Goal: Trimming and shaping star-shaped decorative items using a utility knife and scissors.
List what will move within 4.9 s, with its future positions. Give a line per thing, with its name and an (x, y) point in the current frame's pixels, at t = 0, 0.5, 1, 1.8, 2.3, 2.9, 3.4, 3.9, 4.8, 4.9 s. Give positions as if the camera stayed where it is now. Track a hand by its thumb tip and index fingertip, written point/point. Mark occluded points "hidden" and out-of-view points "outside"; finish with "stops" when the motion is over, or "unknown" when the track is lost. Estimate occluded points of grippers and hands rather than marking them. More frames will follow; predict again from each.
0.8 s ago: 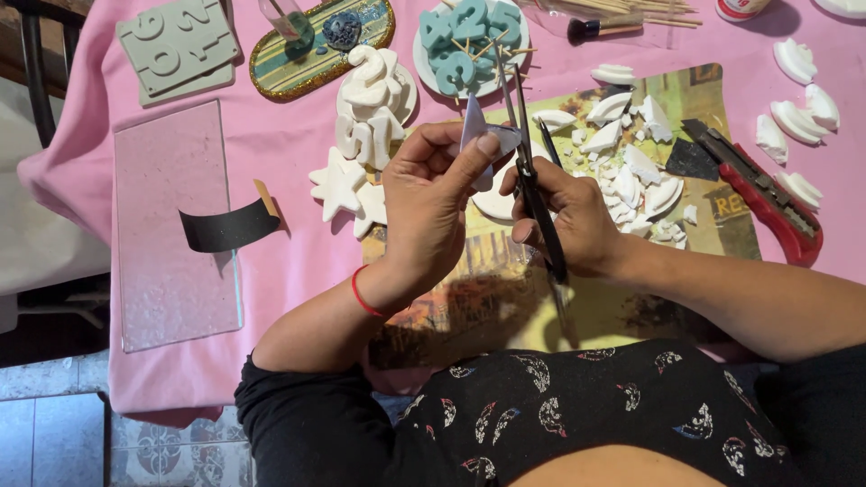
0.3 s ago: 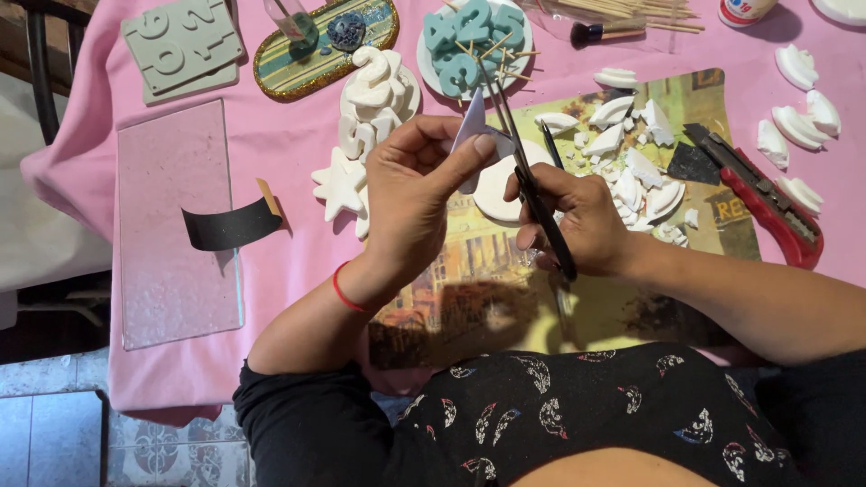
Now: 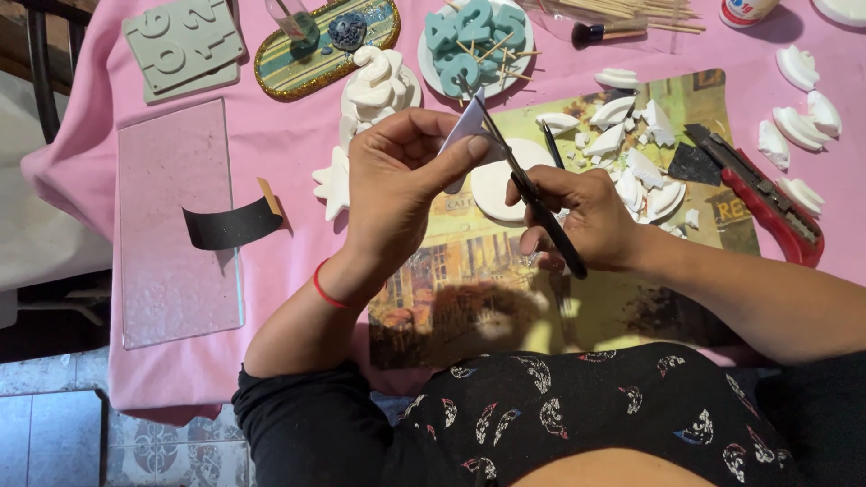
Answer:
left hand: (487, 142)/(465, 129) (468, 154)/(444, 132) (469, 144)/(449, 127) (465, 147)/(436, 133) (464, 152)/(437, 134) (462, 149)/(446, 126) (458, 133)/(459, 128) (470, 140)/(470, 136) (487, 140)/(481, 146) (489, 138)/(483, 144)
right hand: (516, 261)/(512, 213) (523, 257)/(513, 209) (527, 264)/(511, 208) (534, 224)/(515, 201) (520, 241)/(520, 207) (519, 234)/(524, 208) (519, 238)/(527, 210) (527, 239)/(519, 213) (519, 248)/(517, 222) (516, 246)/(516, 217)

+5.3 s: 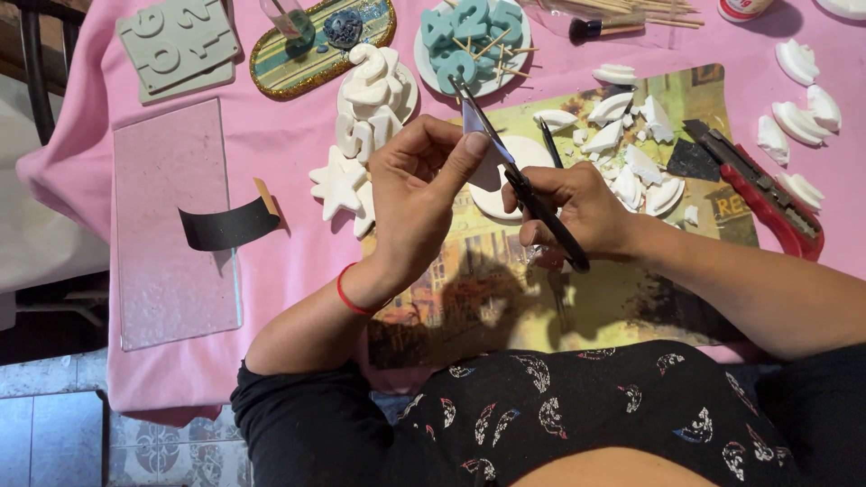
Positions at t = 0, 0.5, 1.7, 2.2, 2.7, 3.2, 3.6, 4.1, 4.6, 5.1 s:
black-handled scissors: (516, 174) (514, 173) (613, 107) (620, 74) (636, 90) (613, 112) (624, 88) (617, 121) (612, 117) (662, 117)
small folded white paper: (480, 143) (480, 142) (509, 177) (498, 150) (536, 177) (501, 151) (534, 183) (526, 163) (482, 145) (507, 169)
left hand: (486, 139)/(480, 145) (485, 138)/(479, 147) (516, 175)/(513, 176) (500, 151)/(500, 152) (532, 191)/(525, 169) (504, 167)/(496, 141) (520, 193)/(522, 195) (519, 179)/(521, 152) (490, 153)/(484, 134) (520, 177)/(515, 161)
right hand: (513, 241)/(512, 216) (511, 234)/(515, 208) (547, 175)/(563, 129) (563, 124)/(582, 100) (559, 156)/(580, 120) (543, 186)/(559, 144) (557, 174)/(561, 134) (545, 172)/(571, 137) (542, 174)/(554, 154) (555, 175)/(589, 134)

